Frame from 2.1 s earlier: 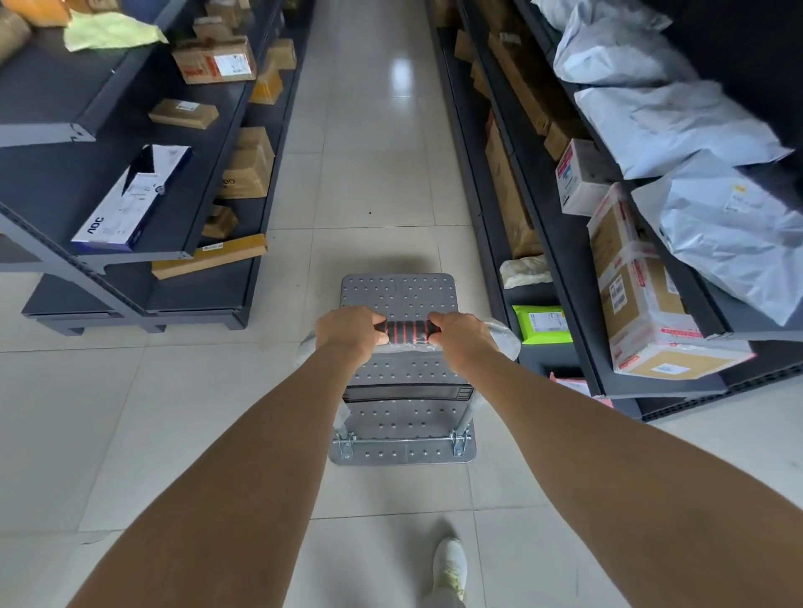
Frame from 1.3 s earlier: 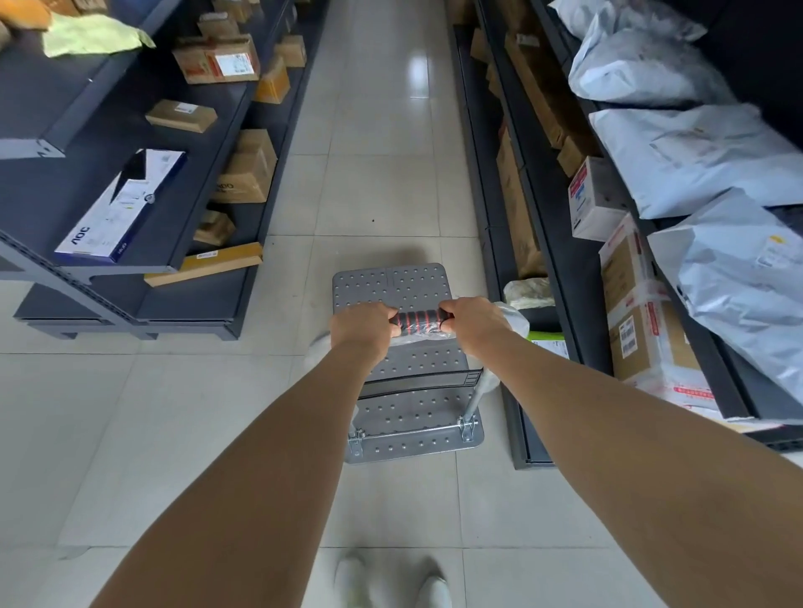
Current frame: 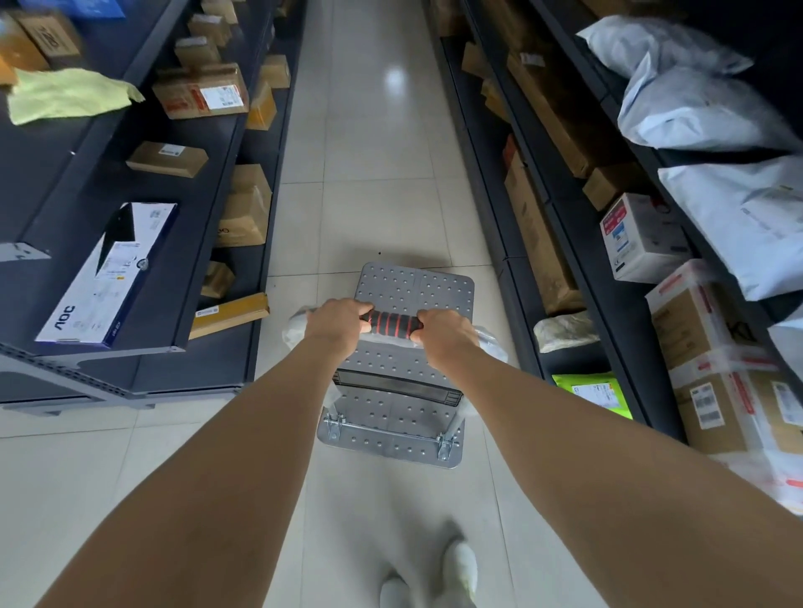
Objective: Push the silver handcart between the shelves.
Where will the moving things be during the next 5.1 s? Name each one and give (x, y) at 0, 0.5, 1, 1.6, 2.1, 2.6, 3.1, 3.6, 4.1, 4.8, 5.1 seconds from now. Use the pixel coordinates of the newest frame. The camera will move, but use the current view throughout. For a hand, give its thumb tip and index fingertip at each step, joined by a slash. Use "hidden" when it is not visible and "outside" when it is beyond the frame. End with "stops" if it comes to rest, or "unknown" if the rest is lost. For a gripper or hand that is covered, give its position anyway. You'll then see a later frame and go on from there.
silver handcart: (403, 362) (411, 303) (432, 253) (438, 211) (424, 172) (428, 151) (452, 126) (462, 110) (450, 88) (425, 61) (424, 56)
left hand: (340, 326)/(369, 311) (349, 265)/(374, 255) (398, 219)/(404, 214) (415, 179)/(422, 179) (389, 144)/(408, 138) (410, 119)/(414, 121) (444, 100)/(443, 102) (453, 88)/(458, 87) (431, 68)/(440, 71) (407, 39)/(410, 44) (404, 32)/(410, 38)
right hand: (432, 341)/(424, 319) (428, 286)/(421, 271) (453, 238)/(443, 225) (472, 196)/(462, 187) (449, 163)/(443, 152) (456, 140)/(447, 132) (484, 111)/(473, 107) (494, 88)/(486, 80) (474, 68)/(471, 68) (446, 43)/(439, 44) (443, 36)/(437, 37)

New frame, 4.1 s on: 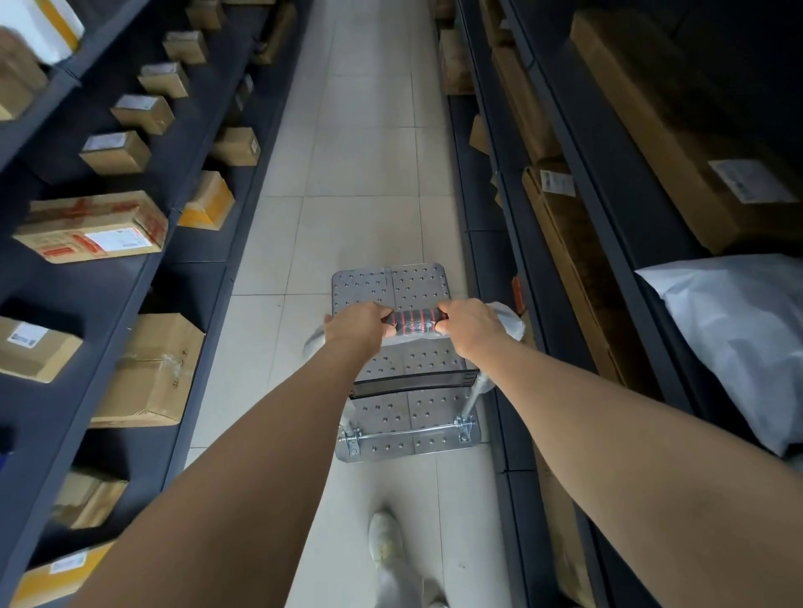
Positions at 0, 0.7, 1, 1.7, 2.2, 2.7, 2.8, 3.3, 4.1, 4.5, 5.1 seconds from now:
silver handcart: (401, 361) (371, 282) (373, 266) (406, 215) (411, 188) (389, 164) (382, 156) (351, 126) (359, 91) (369, 72) (365, 59)
left hand: (369, 328)/(385, 328) (340, 247)/(350, 247) (340, 228)/(352, 231) (399, 182)/(401, 188) (406, 155)/(407, 159) (374, 135)/(381, 138) (366, 128)/(375, 132) (329, 99)/(339, 102) (339, 69)/(346, 72) (359, 48)/(361, 52) (357, 34)/(360, 38)
right hand: (447, 325)/(443, 315) (406, 255)/(398, 247) (405, 235)/(398, 228) (447, 188)/(439, 181) (443, 157)/(443, 155) (419, 136)/(417, 132) (410, 131)/(409, 127) (377, 111)/(372, 105) (379, 70)/(377, 71) (390, 53)/(389, 54) (391, 41)/(389, 40)

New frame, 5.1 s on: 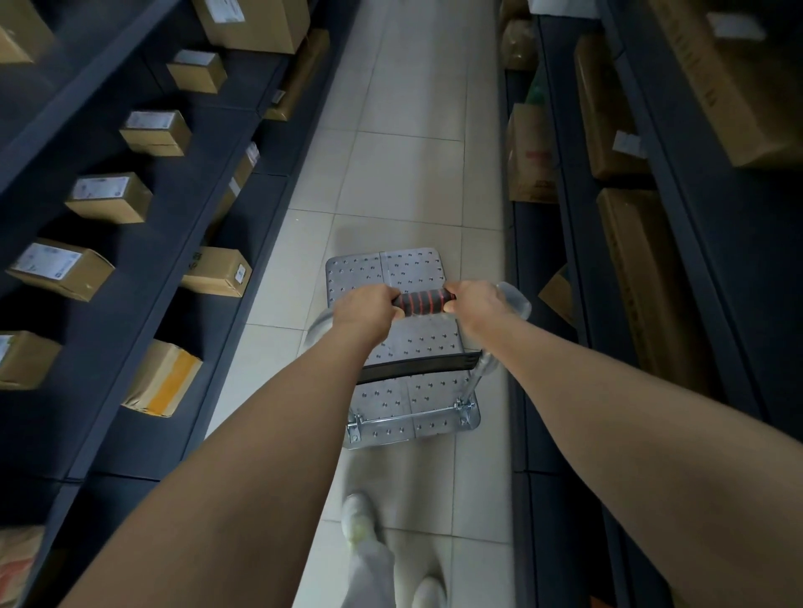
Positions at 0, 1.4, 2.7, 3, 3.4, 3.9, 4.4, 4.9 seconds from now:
silver handcart: (400, 345) (355, 203) (355, 101) (353, 84) (363, 68) (385, 48) (397, 30) (396, 4)
left hand: (391, 305)/(396, 305) (325, 165)/(336, 164) (343, 74)/(350, 76) (334, 55)/(343, 57) (339, 35)/(345, 41) (374, 21)/(377, 25) (399, 3)/(397, 8) outside
right hand: (455, 307)/(451, 294) (386, 184)/(381, 174) (386, 89)/(382, 85) (372, 69)/(373, 69) (373, 52)/(376, 54) (406, 32)/(405, 34) (429, 15)/(426, 16) outside

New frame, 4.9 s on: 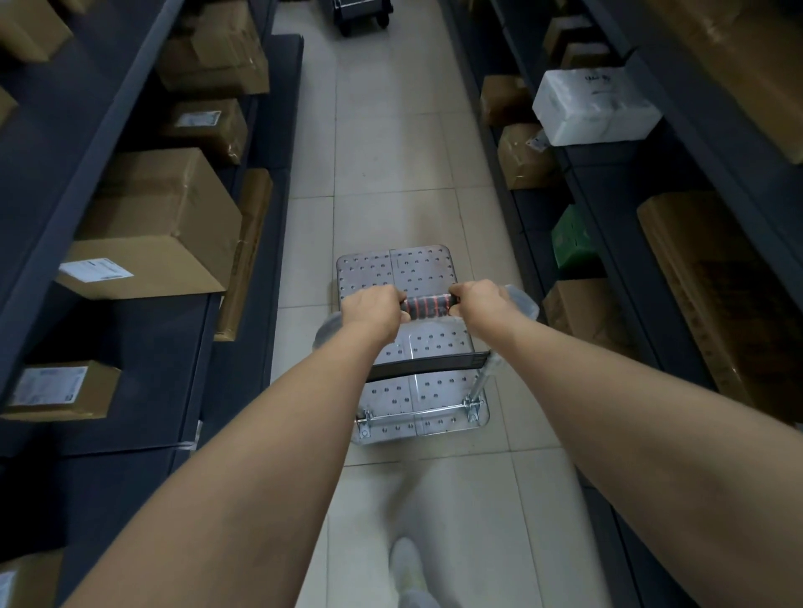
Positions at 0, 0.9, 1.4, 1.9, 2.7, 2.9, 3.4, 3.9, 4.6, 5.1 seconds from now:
silver handcart: (408, 342) (388, 247) (390, 203) (393, 163) (391, 115) (390, 99) (385, 77) (377, 51) (369, 21) (367, 5)
left hand: (405, 309)/(401, 302) (355, 211)/(359, 208) (355, 170)/(357, 169) (382, 133)/(379, 134) (386, 85)/(385, 90) (377, 72)/(375, 77) (355, 52)/(358, 54) (360, 20)/(360, 22) outside outside
right hand: (461, 308)/(451, 299) (406, 221)/(403, 217) (402, 181)/(398, 177) (417, 137)/(413, 135) (417, 85)/(416, 84) (410, 79)/(407, 76) (394, 58)/(388, 58) (394, 33)/(387, 32) (397, 2)/outside outside

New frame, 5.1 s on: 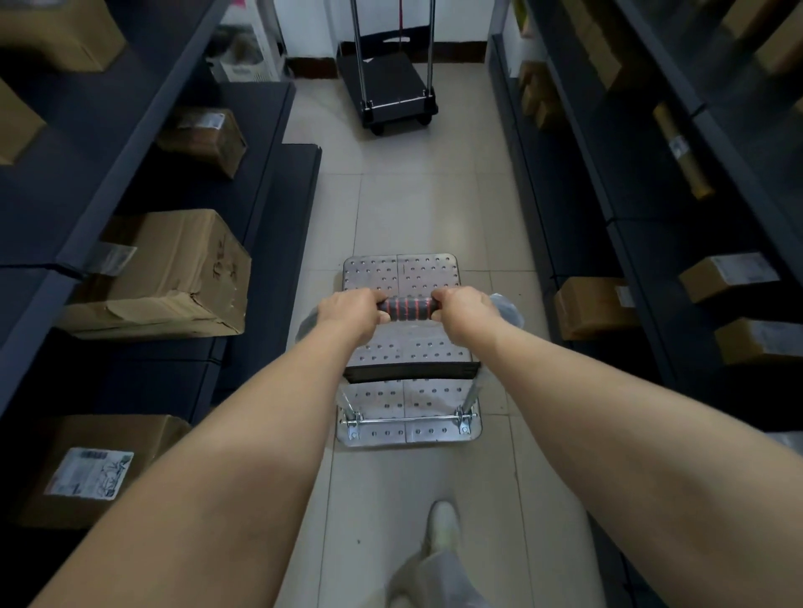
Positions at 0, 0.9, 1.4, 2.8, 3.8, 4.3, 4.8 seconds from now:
silver handcart: (405, 350) (391, 308) (383, 284) (408, 225) (430, 202) (428, 187) (413, 182)
left hand: (387, 310)/(385, 300) (336, 234)/(344, 229) (313, 190)/(326, 185) (375, 106)/(380, 100) (426, 78)/(426, 82) (421, 63)/(427, 67) (378, 52)/(392, 58)
right hand: (445, 321)/(434, 306) (386, 237)/(388, 235) (355, 201)/(363, 202) (408, 114)/(412, 118) (464, 82)/(460, 84) (456, 69)/(456, 70) (423, 64)/(422, 67)

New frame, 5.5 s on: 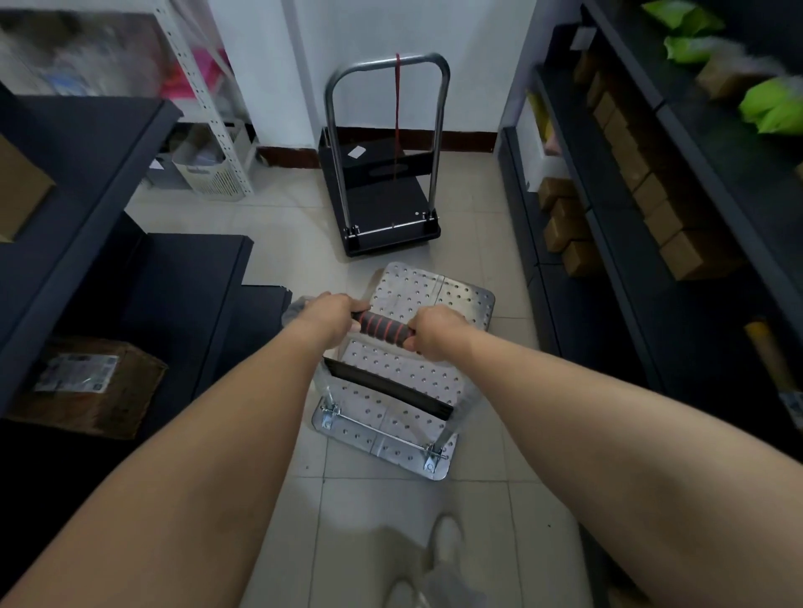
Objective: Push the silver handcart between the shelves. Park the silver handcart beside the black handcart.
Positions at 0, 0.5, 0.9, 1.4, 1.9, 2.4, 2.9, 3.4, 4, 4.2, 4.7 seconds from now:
silver handcart: (405, 367) (439, 339) (474, 328) (499, 327) (458, 348) stops
left hand: (352, 321)/(369, 303) (402, 299)/(416, 297) (459, 294)/(467, 288) (517, 305)/(508, 295) (514, 242)/(494, 235) (425, 108)/(423, 117) (304, 18)/(319, 43) outside/(312, 2) outside outside outside
right hand: (408, 344)/(418, 338) (461, 318)/(465, 315) (522, 302)/(511, 293) (581, 314)/(562, 293) (536, 251)/(540, 243) (455, 115)/(466, 122) (351, 35)/(369, 47) outside/(349, 7) outside outside outside

